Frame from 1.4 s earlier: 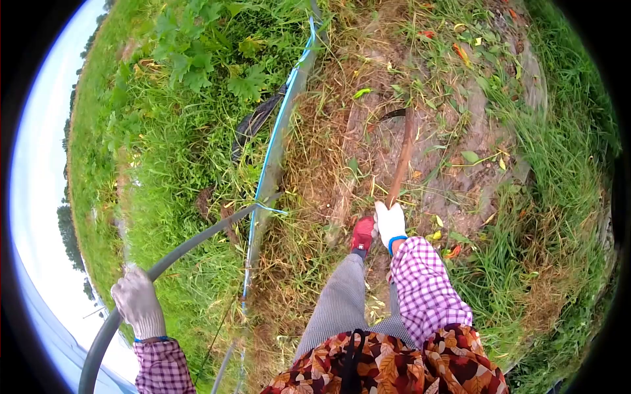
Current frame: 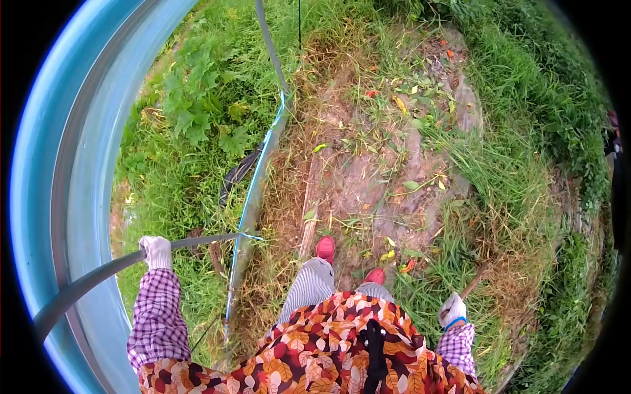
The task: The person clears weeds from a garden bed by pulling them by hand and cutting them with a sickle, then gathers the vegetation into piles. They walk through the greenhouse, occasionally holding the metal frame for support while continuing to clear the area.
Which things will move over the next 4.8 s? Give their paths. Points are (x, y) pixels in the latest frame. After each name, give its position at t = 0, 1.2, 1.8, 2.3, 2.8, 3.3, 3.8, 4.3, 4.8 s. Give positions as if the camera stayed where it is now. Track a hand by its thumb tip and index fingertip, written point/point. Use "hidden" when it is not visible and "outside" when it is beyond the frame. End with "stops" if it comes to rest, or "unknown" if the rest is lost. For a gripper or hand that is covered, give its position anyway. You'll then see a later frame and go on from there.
wooden-handled sickle: (471, 285) (376, 119) (355, 59) (316, 115) (343, 74) (317, 65) (320, 46) (260, 34) (330, 46)
left hand: (156, 250)/(154, 250) (257, 6)/outside outside outside outside stops
right hand: (455, 290)/(454, 299) (370, 153)/(371, 160) (348, 80)/(351, 86) (333, 130)/(337, 138) (342, 93)/(345, 98) (319, 80)/(322, 84) (327, 59)/(331, 62) (281, 55)/(284, 57) (321, 68)/(326, 73)

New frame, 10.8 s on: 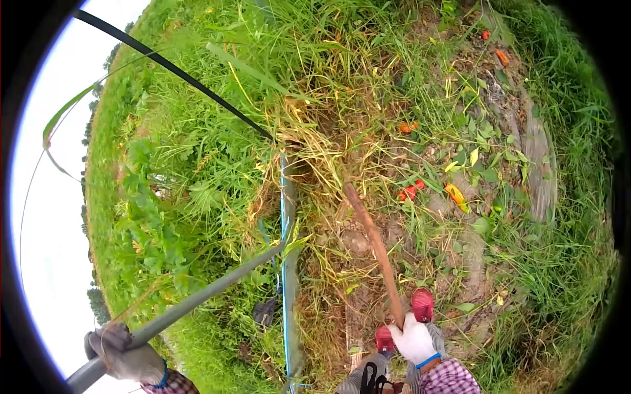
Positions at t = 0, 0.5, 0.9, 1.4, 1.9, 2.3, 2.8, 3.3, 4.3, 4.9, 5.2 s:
wooden-handled sickle: (374, 238) (533, 336) hidden (525, 267) (405, 229) (416, 250) (472, 263) (500, 264) (496, 304) (512, 359) (507, 342)
left hand: (88, 335)/(108, 347) (94, 321)/(100, 318) (102, 304)/(100, 301) unknown
right hand: (391, 327)/(406, 323) outside outside (488, 344)/(492, 341) (399, 286)/(409, 284) (410, 322)/(420, 319) (469, 335)/(478, 331) (470, 332)/(471, 335) (499, 374)/(496, 381) unknown

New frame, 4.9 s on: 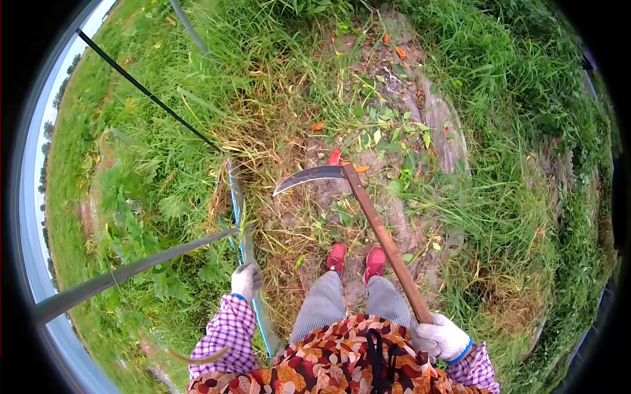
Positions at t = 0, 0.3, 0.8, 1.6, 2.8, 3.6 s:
wooden-handled sickle: (373, 217) (369, 211) (378, 149) (364, 203) (455, 244) (485, 299)
red pepper: (334, 157) (334, 157) (334, 157) (334, 157) (294, 236) hidden
left hand: (253, 266)/(253, 265) (306, 238)/(293, 229) (301, 229)/(292, 232) (332, 189)/(327, 198) (252, 278)/(258, 271) (258, 273)/(261, 279)
right hand: (418, 326)/(416, 330) (414, 317)/(417, 323) (378, 204)/(383, 209) (379, 255)/(387, 256) (439, 290)/(441, 297) (457, 305)/(456, 312)

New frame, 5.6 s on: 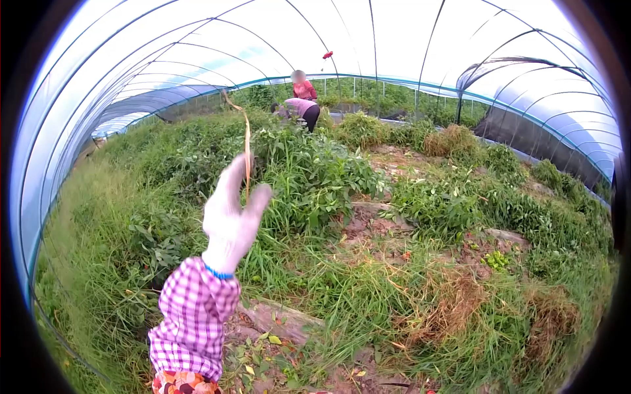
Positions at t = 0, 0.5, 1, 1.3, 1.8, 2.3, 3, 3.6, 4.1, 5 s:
wooden-handled sickle: hidden hidden (395, 360) (375, 369) (367, 361) (359, 362) (234, 377) outside (446, 323) (213, 363)

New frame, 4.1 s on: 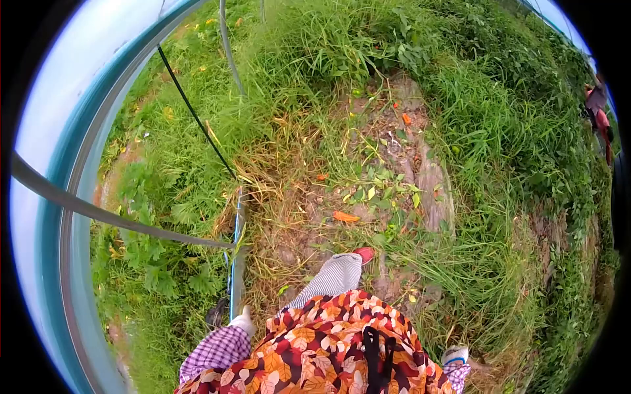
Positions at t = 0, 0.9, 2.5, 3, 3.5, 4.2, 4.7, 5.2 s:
wooden-handled sickle: (480, 367) (370, 159) (502, 187) (311, 126) (498, 193) (369, 102) (341, 104) (313, 137)
left hand: (252, 326)/(245, 306) (223, 194)/(211, 192) (191, 119)/(196, 122) stops
right hand: (450, 347)/(451, 352) (369, 202)/(376, 210) (487, 228)/(492, 232) (342, 142)/(347, 141) (516, 229)/(524, 225) (384, 130)/(392, 130) (333, 122)/(334, 124) (323, 155)/(328, 161)

